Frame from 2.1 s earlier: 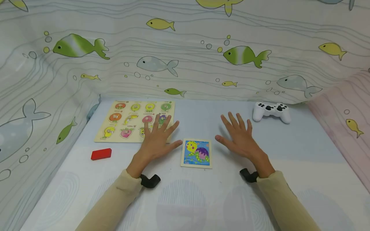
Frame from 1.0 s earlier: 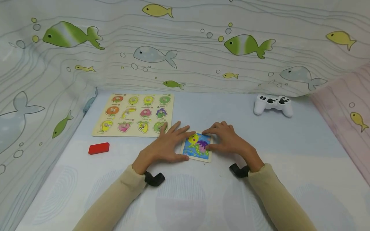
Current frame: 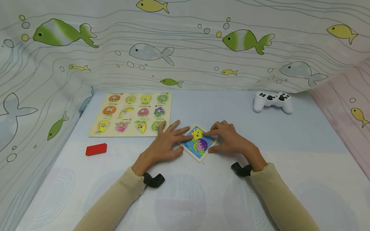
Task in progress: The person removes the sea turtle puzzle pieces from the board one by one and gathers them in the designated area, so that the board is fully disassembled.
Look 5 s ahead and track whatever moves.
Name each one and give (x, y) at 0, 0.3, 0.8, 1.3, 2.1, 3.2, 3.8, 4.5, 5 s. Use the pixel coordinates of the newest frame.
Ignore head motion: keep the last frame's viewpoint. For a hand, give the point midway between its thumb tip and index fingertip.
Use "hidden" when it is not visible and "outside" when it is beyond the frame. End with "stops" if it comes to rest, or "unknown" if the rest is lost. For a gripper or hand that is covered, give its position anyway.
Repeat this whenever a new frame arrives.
left hand: (184, 142) (186, 142) (190, 148) (192, 148) unknown
right hand: (203, 144) (202, 144) (202, 145) (202, 141) (197, 132) (196, 132) (197, 132) (194, 129) (193, 130)

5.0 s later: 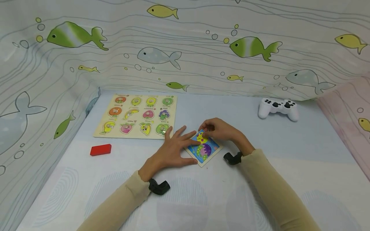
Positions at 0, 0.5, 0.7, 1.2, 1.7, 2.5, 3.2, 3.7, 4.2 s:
yellow and blue corner puzzle piece: (201, 136) (201, 136) (202, 135) (205, 125) (206, 122) (207, 120) (203, 115) (203, 113) (201, 111)
right hand: (198, 134) (199, 134) (201, 133) (203, 125) (202, 120) (203, 120) (200, 114) (199, 113) (199, 111)

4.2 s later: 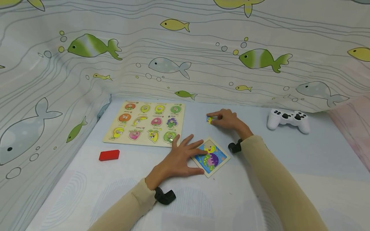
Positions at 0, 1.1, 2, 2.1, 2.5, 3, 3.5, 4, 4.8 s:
right hand: (207, 119) (206, 118) (213, 121) (214, 125) (215, 137) (212, 147) stops

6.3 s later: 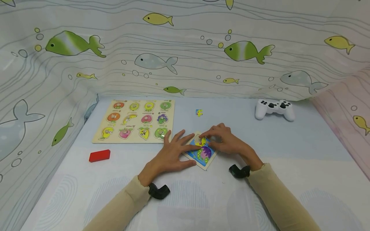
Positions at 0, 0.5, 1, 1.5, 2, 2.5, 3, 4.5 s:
blue and yellow edge puzzle piece: (205, 142) (205, 142) (205, 139) (209, 131) (211, 121) (212, 117) (212, 116) (210, 113)
right hand: (202, 142) (201, 141) (203, 139) (208, 131) (211, 121) (211, 116) (210, 114) (209, 113)

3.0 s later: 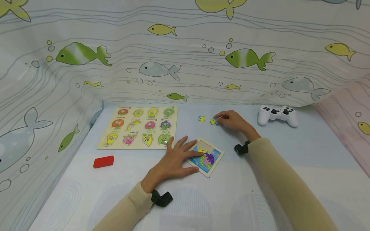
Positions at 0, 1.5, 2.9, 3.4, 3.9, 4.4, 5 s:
right hand: (213, 119) (211, 118) (211, 147) (211, 151) (209, 148) stops

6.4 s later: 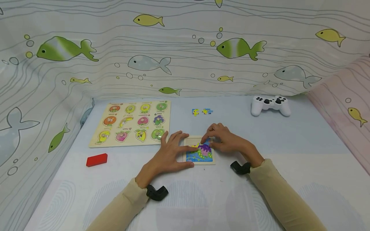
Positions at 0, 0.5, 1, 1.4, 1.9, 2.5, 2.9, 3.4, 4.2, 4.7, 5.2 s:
blue corner puzzle piece with purple tab: (207, 142) (206, 141) (206, 141) (206, 140) (206, 139) (207, 137) (209, 135) (214, 129) (222, 117) (222, 112) (222, 112)
right hand: (203, 146) (202, 143) (202, 142) (202, 141) (204, 140) (205, 137) (206, 134) (211, 129) (220, 116) (220, 110) (219, 111)

